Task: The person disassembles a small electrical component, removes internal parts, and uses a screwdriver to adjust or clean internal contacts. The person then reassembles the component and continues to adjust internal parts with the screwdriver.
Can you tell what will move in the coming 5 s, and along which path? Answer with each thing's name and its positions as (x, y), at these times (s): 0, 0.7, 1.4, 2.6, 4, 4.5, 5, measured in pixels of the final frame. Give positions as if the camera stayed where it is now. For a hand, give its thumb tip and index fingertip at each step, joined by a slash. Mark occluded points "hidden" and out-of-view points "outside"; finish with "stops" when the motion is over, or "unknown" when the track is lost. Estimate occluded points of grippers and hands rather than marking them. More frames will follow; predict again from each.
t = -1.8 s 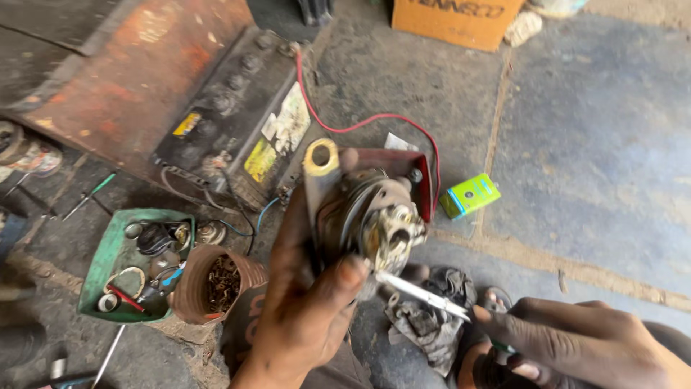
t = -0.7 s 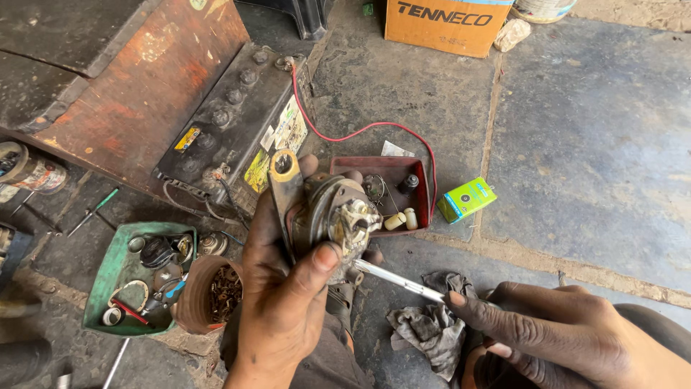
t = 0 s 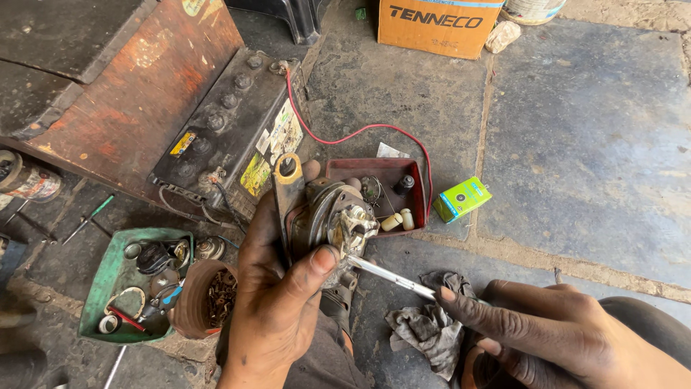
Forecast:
metal motor housing with bracket: (329, 224) (316, 238) (317, 257) (305, 239) (320, 216) (335, 80) (363, 75)
green-handled screwdriver: (435, 295) (417, 311) (422, 326) (465, 333) (503, 278) (457, 162) (450, 154)
left hand: (329, 251)/(309, 170) (316, 237)/(309, 201) (316, 257)/(321, 228) (300, 257)/(278, 198) (310, 220)/(303, 180) (322, 58)/(328, 36) (352, 56)/(356, 60)
right hand: (505, 368)/(455, 297) (446, 322)/(402, 298) (467, 353)/(398, 312) (475, 346)/(447, 312) (565, 301)/(563, 264) (527, 184)/(490, 177) (491, 168)/(471, 129)

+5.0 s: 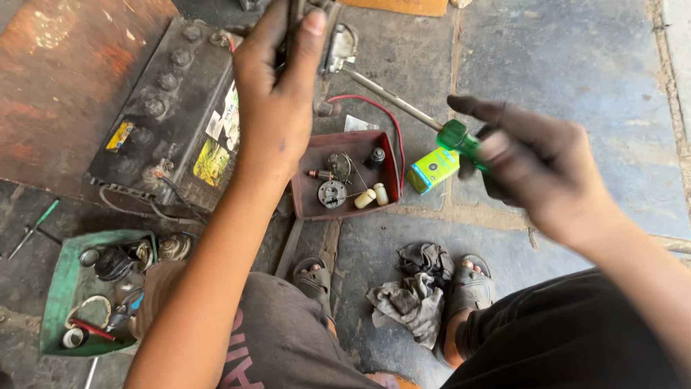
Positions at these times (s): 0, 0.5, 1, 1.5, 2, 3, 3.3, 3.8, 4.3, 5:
metal motor housing with bracket: (329, 41) (333, 56) (347, 57) (334, 58) (333, 69) (383, 111) (394, 119) (407, 101) (402, 82) (377, 75)
green-handled screwdriver: (437, 128) (437, 125) (443, 119) (431, 119) (446, 125) (404, 294) (441, 247) stops
left hand: (314, 18)/(319, 24) (318, 33)/(302, 70) (335, 35)/(323, 55) (329, 26)/(311, 61) (352, 37)/(345, 53) unknown
right hand: (484, 140)/(458, 96) (461, 160)/(445, 128) (456, 146)/(460, 120) (452, 149)/(442, 119) (462, 153)/(445, 135) (436, 109)/(434, 118) (423, 135)/(419, 145) (418, 116)/(427, 125) (416, 90)/(414, 102) (408, 61)/(398, 83)

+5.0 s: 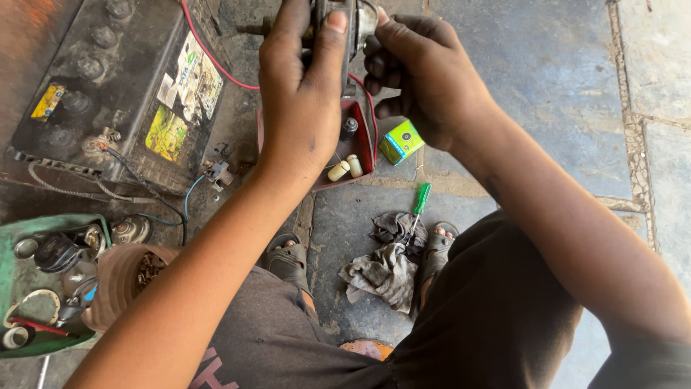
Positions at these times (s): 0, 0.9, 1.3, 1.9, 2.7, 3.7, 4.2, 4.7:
metal motor housing with bracket: (348, 30) (350, 43) (347, 39) (342, 18) (342, 16) (333, 13) (330, 20) (333, 11)
left hand: (338, 16)/(343, 21) (341, 28)/(340, 42) (336, 21)/(339, 37) (341, 12)/outside (340, 12)/outside (330, 18)/outside (324, 17)/outside (329, 15)/outside
right hand: (380, 18)/(369, 43) (366, 51)/(371, 65) (371, 42)/(368, 59) (367, 44)/(375, 55) (369, 43)/(372, 56) (361, 41)/(364, 58) (352, 42)/(359, 60) (362, 40)/(364, 51)

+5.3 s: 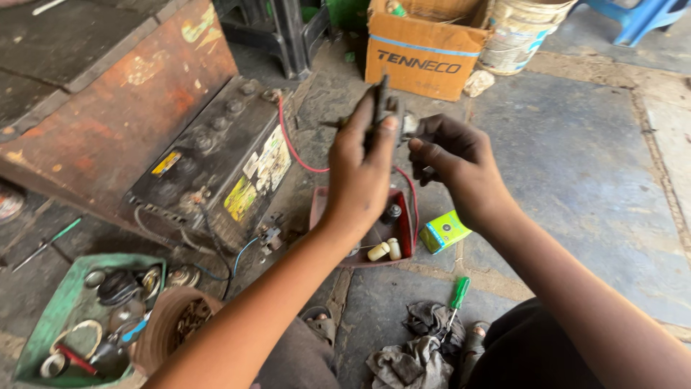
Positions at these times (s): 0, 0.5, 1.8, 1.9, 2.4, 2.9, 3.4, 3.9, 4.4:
metal motor housing with bracket: (393, 117) (387, 125) (404, 120) (403, 122) (392, 140) (406, 130) (393, 138) (401, 131) (401, 135)
left hand: (393, 122)/(393, 106) (385, 122)/(381, 99) (400, 125)/(397, 100) (399, 126)/(394, 100) (387, 134)/(383, 106) (405, 117)/(403, 91) (391, 123)/(394, 100) (400, 115)/(405, 97) (397, 117)/(400, 97)
right hand: (415, 145)/(416, 147) (408, 143)/(408, 154) (426, 140)/(424, 152) (421, 145)/(422, 151) (419, 152)/(423, 167) (425, 146)/(432, 152) (407, 150)/(417, 156) (418, 141)/(423, 156) (426, 135)/(420, 156)

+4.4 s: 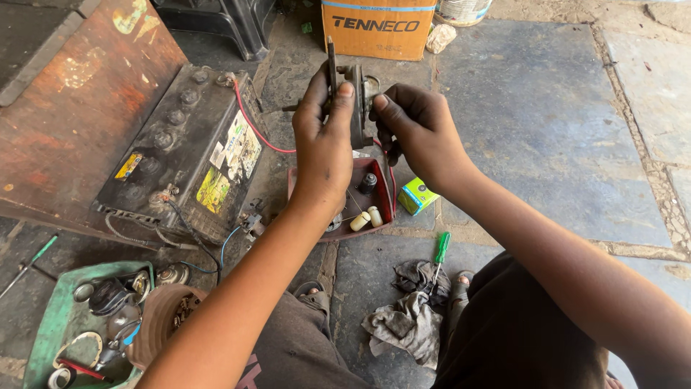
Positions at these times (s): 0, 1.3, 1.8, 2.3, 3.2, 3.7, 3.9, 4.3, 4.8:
metal motor housing with bracket: (354, 103) (351, 92) (335, 96) (314, 89) (304, 99) (312, 95) (285, 87) (260, 85) (280, 81)
small metal screw: (373, 98) (366, 102) (386, 94) hidden hidden hidden hidden hidden hidden
left hand: (346, 85)/(348, 64) (342, 83)/(342, 56) (322, 80)/(331, 68) (295, 78)/(294, 56) (268, 84)/(287, 62) (262, 75)/(296, 58) (235, 73)/(284, 62) (205, 64)/(258, 53) (228, 59)/(273, 45)
right hand: (378, 99)/(377, 121) (373, 108)/(380, 109) (383, 101)/(387, 98) (352, 200)/(349, 191) (328, 109)/(328, 96) (347, 91)/(361, 89) (402, 137)/(384, 120) (443, 248)/(438, 233) (430, 251)/(431, 241)

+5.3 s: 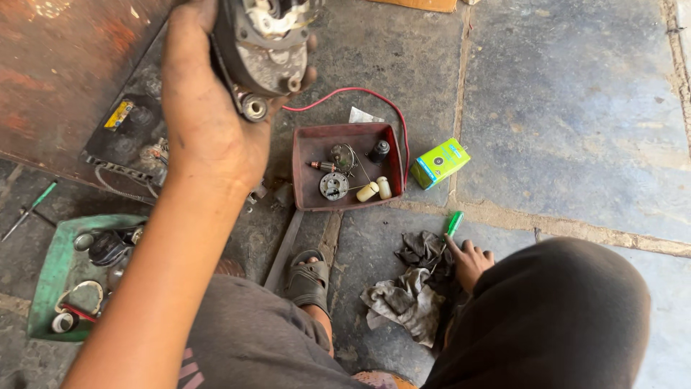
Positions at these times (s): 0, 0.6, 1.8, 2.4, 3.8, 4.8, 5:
metal motor housing with bracket: (268, 41) (269, 75) (264, 77) (267, 80) (265, 98) (273, 101) (272, 96)
green-handled screwdriver: (449, 236) (510, 212) (400, 175) (411, 175) (401, 189) (421, 175) (415, 183)
left hand: outside (203, 26)/(265, 32) (224, 31)/(250, 41) (221, 25)/(251, 47) (248, 68)/(260, 71) (249, 66)/(268, 78) (250, 58)/(269, 72)
right hand: (450, 231)/(453, 225) (503, 203)/(502, 203) (436, 190)/(411, 139) (432, 190)/(409, 137) (423, 189)/(377, 152) (450, 161)/(427, 155) (435, 167)/(403, 161)

